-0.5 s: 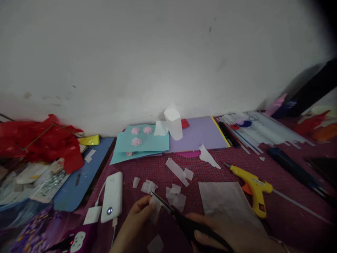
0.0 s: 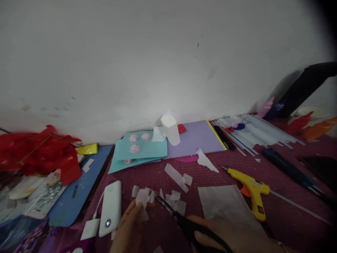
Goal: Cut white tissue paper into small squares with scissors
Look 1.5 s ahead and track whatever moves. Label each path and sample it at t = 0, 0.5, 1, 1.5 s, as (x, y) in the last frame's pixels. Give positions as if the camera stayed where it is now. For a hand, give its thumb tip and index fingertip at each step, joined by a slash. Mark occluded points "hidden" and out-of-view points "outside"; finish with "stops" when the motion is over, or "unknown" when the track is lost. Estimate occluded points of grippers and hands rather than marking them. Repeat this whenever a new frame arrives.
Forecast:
black-handled scissors: (183, 222) (186, 219) (193, 211) (190, 244)
short white tissue strip: (142, 204) (150, 210) (151, 198) hidden
left hand: (145, 203)/(145, 198) (149, 205)/(155, 199) (152, 198)/(155, 192) unknown
right hand: (196, 238)/(189, 245) (203, 217)/(187, 235) (212, 213)/(191, 228) outside/(185, 250)

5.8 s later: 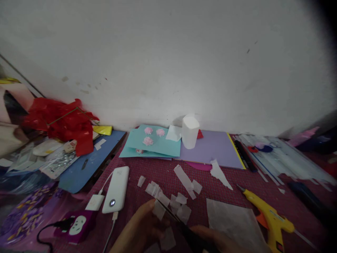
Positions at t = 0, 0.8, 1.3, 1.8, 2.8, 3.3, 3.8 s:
black-handled scissors: hidden (186, 233) outside outside hidden hidden outside
short white tissue strip: (160, 209) (162, 213) (146, 232) hidden hidden hidden hidden
long white tissue strip: (185, 181) (185, 181) (185, 181) (185, 181) (188, 185) (188, 181) (160, 231)
left hand: (156, 201)/(166, 204) (165, 208)/(164, 220) (154, 239)/(156, 226) unknown

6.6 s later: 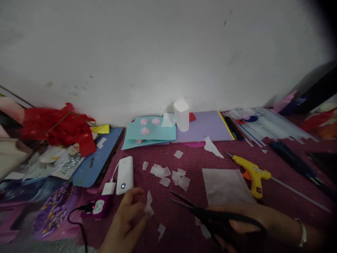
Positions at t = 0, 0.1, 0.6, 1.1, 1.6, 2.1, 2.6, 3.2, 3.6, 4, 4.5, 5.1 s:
black-handled scissors: (203, 214) (201, 220) (196, 214) (193, 206) (190, 192) (191, 181) (190, 189) (190, 185) (195, 190) (205, 205) (213, 203) (219, 199)
long white tissue strip: (149, 205) (152, 198) (163, 197) (165, 191) (166, 181) (162, 175) (167, 173) (165, 177) hidden hidden hidden hidden
left hand: (150, 215)/(149, 222) (153, 203)/(152, 211) (164, 202)/(164, 204) (166, 199)/(168, 200) (166, 190)/(169, 187) (162, 182)/(161, 184) (169, 177)/(168, 183) (167, 179)/(165, 186) (154, 233)/(160, 231) (163, 234)/(169, 236) (190, 231)/(188, 242) (176, 190)/(175, 186)
right hand: (236, 226)/(208, 228) (232, 238)/(203, 230) (209, 236)/(190, 215) (204, 224)/(189, 212) (199, 203)/(190, 203) (201, 188)/(194, 195) (202, 200)/(193, 201) (202, 191)/(195, 198) (210, 190)/(197, 200) (226, 210)/(209, 217) (233, 208)/(220, 214) (239, 207)/(223, 213)

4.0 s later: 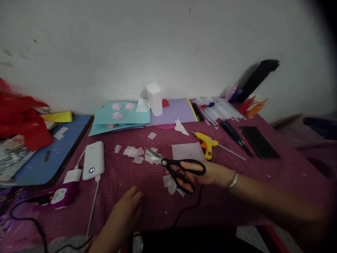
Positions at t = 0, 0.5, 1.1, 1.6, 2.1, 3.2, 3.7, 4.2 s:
black-handled scissors: (169, 164) (175, 162) (180, 160) (175, 161) (167, 159) (194, 157) stops
left hand: (136, 202)/(142, 203) (158, 190)/(156, 198) (148, 163)/(148, 161) (156, 181)/(157, 186) (154, 159)/(157, 153) (148, 146)/(147, 144) (135, 145)/(133, 140) (119, 143)/(116, 146)
right hand: (183, 163)/(172, 174) (188, 160)/(180, 170) (192, 160)/(183, 170) (187, 160)/(178, 171) (181, 153)/(166, 169) (212, 161)/(192, 168) (209, 160)/(191, 166) (207, 161)/(190, 165)

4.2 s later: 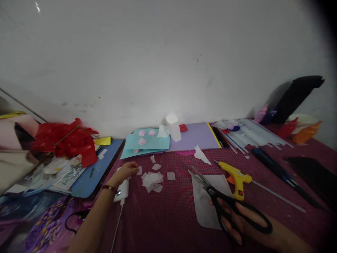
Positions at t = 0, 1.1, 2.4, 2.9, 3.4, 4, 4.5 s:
black-handled scissors: (216, 196) (221, 203) (220, 201) hidden hidden (227, 194) (222, 195)
white tissue sheet: (163, 131) (163, 131) (163, 131) (164, 130) (157, 141) (201, 214) (201, 214)
torn white tissue scrap: (201, 155) (201, 155) (160, 160) hidden hidden (175, 203) (165, 178)
left hand: (142, 168)/(139, 171) (152, 165)/(152, 154) (164, 149)/(164, 147) (168, 133)/(166, 132) (160, 142)/(157, 147) (177, 209)/(177, 191) (163, 176)/(161, 175)
right hand: (234, 204)/(213, 206) (246, 216)/(226, 221) (240, 210)/(217, 209) unknown

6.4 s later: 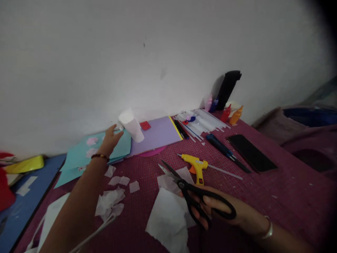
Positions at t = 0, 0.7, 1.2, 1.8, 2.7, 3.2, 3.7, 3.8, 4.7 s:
black-handled scissors: (187, 189) (195, 184) (195, 187) (186, 195) (223, 238) (160, 181) (157, 191) stops
white tissue sheet: (168, 219) (171, 222) (170, 222) (110, 219) (144, 181) (126, 178) (134, 178) (133, 177) (135, 170)
left hand: (123, 132)/(118, 126) (159, 215)/(154, 216) (162, 209)/(156, 210) (101, 213)/(98, 185) (139, 170)/(135, 169) (120, 171)/(114, 151) (128, 172)/(125, 156) (127, 171)/(124, 156) (134, 172)/(134, 180)
right hand: (203, 199)/(188, 202) (217, 200)/(196, 199) (216, 210)/(198, 203) (205, 213)/(188, 194) (251, 245)/(224, 237) (167, 195)/(164, 183) (143, 197)/(139, 192) (145, 191)/(139, 192) (144, 173)/(141, 178)

